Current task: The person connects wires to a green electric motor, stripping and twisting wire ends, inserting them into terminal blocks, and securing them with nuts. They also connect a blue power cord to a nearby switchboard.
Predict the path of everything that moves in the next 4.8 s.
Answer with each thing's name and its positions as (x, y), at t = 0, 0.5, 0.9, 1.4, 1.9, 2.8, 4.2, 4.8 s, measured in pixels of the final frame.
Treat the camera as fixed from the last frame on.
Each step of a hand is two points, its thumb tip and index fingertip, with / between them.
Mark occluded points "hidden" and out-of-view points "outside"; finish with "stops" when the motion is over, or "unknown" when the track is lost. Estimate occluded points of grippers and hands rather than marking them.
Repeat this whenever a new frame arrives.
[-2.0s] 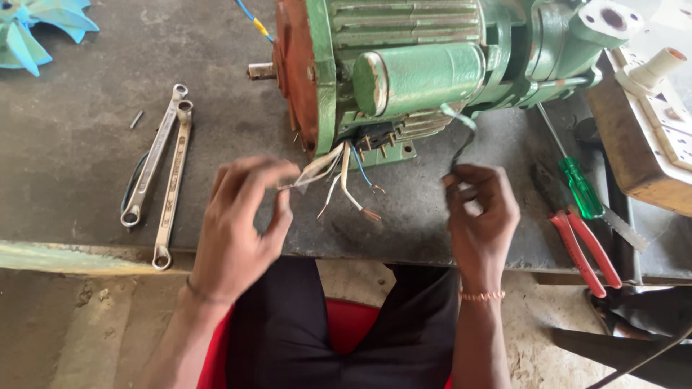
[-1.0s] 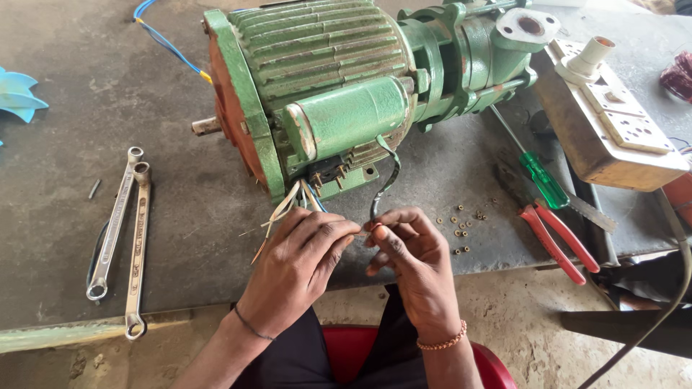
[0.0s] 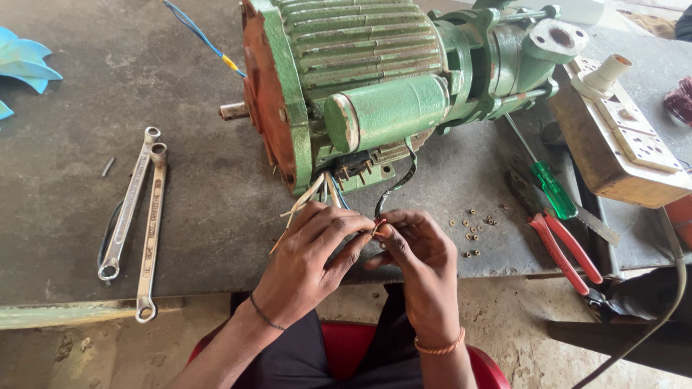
left hand: (367, 241)/(368, 223) (364, 242)/(367, 223) (363, 246)/(368, 225) (356, 247)/(359, 224) (376, 262)/(355, 232) (365, 259)/(362, 232) (336, 267)/(334, 244) (293, 249)/(277, 225)
right hand: (388, 234)/(384, 218) (383, 245)/(390, 231) (381, 255)/(384, 240) (365, 266)/(368, 253) (381, 225)/(372, 224) (380, 236)/(374, 240) (413, 218)/(420, 198) (366, 214)/(372, 205)

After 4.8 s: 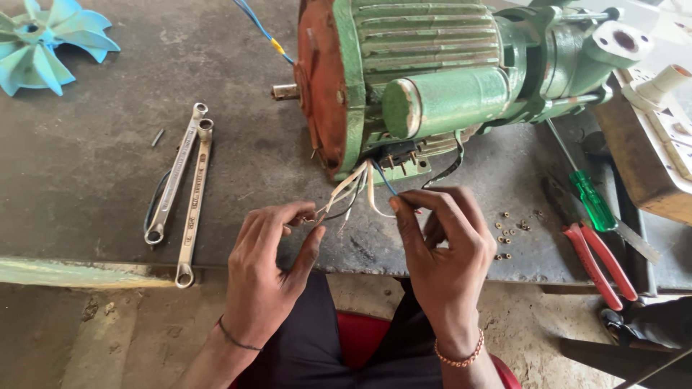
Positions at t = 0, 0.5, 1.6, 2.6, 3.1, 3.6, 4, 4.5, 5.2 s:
bunch of white, blue and black motor wires: (360, 188) (359, 186) (367, 188) hidden hidden hidden hidden (361, 172) (360, 184)
left hand: (320, 233)/(308, 208) (306, 211)/(302, 200) (369, 207)/(395, 188) (370, 203)/(391, 182) (368, 208)/(389, 185) (375, 204)/(385, 193) (370, 204)/(375, 191) (357, 210)/(368, 199) (314, 241)/(297, 215)
right hand: (397, 205)/(404, 197) (375, 226)/(377, 211) (398, 216)/(400, 201) (410, 209)/(415, 188) (397, 204)/(404, 189) (396, 204)/(382, 220) (378, 225)/(389, 205) (396, 214)/(399, 235) (366, 304)/(367, 329)

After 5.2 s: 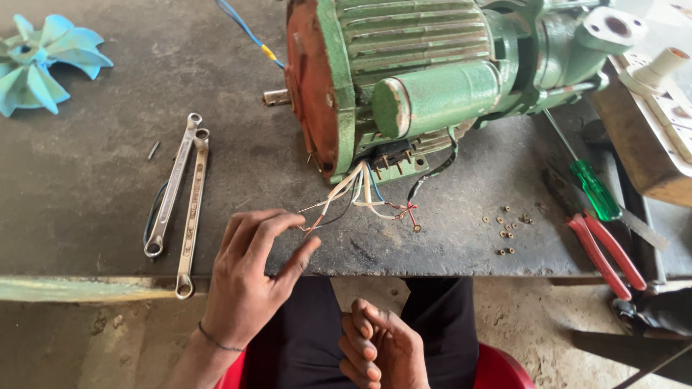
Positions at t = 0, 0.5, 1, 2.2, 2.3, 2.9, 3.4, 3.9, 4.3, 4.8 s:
left hand: (315, 246)/(297, 221) (318, 250)/(312, 240) (346, 263)/(340, 259) (309, 238)/(294, 202) (321, 226)/(310, 195) (326, 239)/(325, 225) (343, 259)/(346, 234) (305, 225)/(306, 212) (292, 227)/(290, 210) (311, 253)/(314, 219)
right hand: (371, 307)/(374, 331) (370, 304)/(373, 291) (352, 271)/(355, 242) (372, 266)/(374, 248) (386, 262)/(387, 244) (346, 254)/(348, 233) (367, 258)/(361, 235) (328, 231)/(330, 212) (331, 227)/(327, 212) (333, 231)/(321, 209)

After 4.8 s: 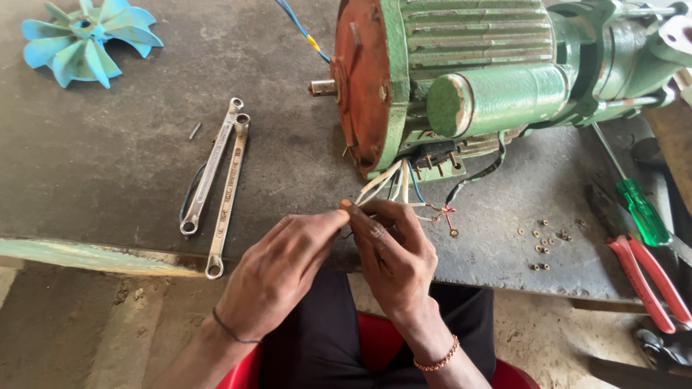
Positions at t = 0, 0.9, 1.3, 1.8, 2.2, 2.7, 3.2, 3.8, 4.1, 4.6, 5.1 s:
bunch of white, blue and black motor wires: (393, 182) (392, 180) (392, 180) (392, 180) (392, 181) (391, 179) (389, 181) (384, 187) (377, 186) (384, 188) (380, 183)
left hand: (335, 246)/(343, 213) (343, 248)/(349, 242) (338, 245)/(339, 217) (326, 225)/(331, 220) (329, 233)/(332, 219) (332, 226)/(344, 239) (330, 243)/(328, 221) (340, 247)/(333, 228) (319, 239)/(318, 234) (370, 263)/(370, 243) (402, 263)/(408, 250)
right hand: (358, 226)/(350, 203) (362, 225)/(352, 203) (358, 223)/(351, 202) (355, 219)/(351, 201) (357, 221)/(353, 204) (356, 217)/(351, 204) (352, 218)/(351, 205) (399, 296)/(409, 286) (417, 286)/(424, 274) (443, 277)/(446, 268) (436, 263)/(433, 248)

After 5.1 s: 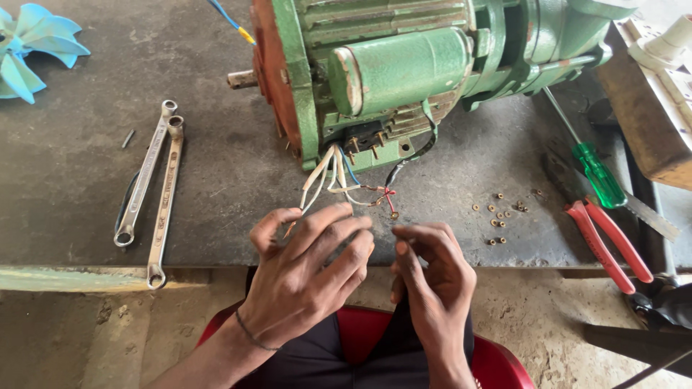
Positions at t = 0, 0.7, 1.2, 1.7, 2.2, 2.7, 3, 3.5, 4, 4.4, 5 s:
left hand: (365, 252)/(367, 239) (363, 237)/(378, 213) (366, 235)/(377, 214) (369, 228)/(380, 207) (387, 230)/(392, 208) (382, 225)/(385, 207) (380, 234)/(382, 215) (347, 235)/(355, 220) (331, 246)/(351, 232) (333, 241)/(345, 239) (345, 252)/(347, 241)
right hand: (400, 249)/(397, 234) (389, 231)/(393, 210) (383, 237)/(391, 212) (401, 229)/(400, 218) (407, 223)/(399, 218) (403, 229)/(398, 226) (401, 227)/(400, 218) (395, 231)/(401, 206) (376, 243)/(374, 233) (421, 252)/(427, 252) (369, 279)/(365, 278)

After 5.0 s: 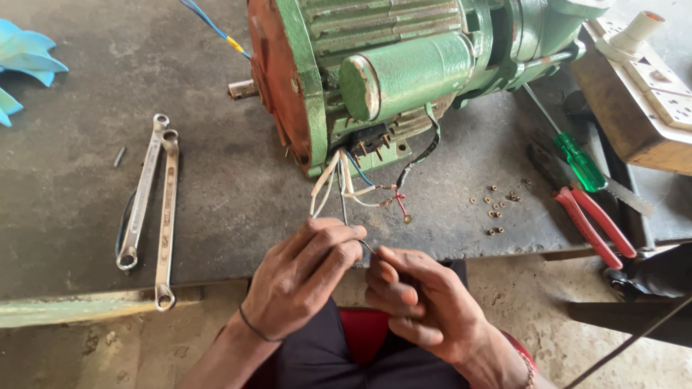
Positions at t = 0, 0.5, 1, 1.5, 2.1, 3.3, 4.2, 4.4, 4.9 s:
left hand: (351, 257)/(354, 245) (353, 255)/(362, 240) (351, 259)/(370, 233) (350, 260)/(375, 228) (348, 257)/(366, 226) (349, 254)/(363, 231) (340, 246)/(357, 233) (341, 245)/(359, 231) (329, 249)/(354, 234)
right hand: (376, 281)/(372, 280) (387, 249)/(388, 246) (384, 271)/(398, 240) (379, 257)/(382, 252) (368, 255)/(392, 229) (377, 253)/(374, 253) (370, 282)/(361, 280) (376, 268)/(385, 248) (386, 261)/(380, 251)

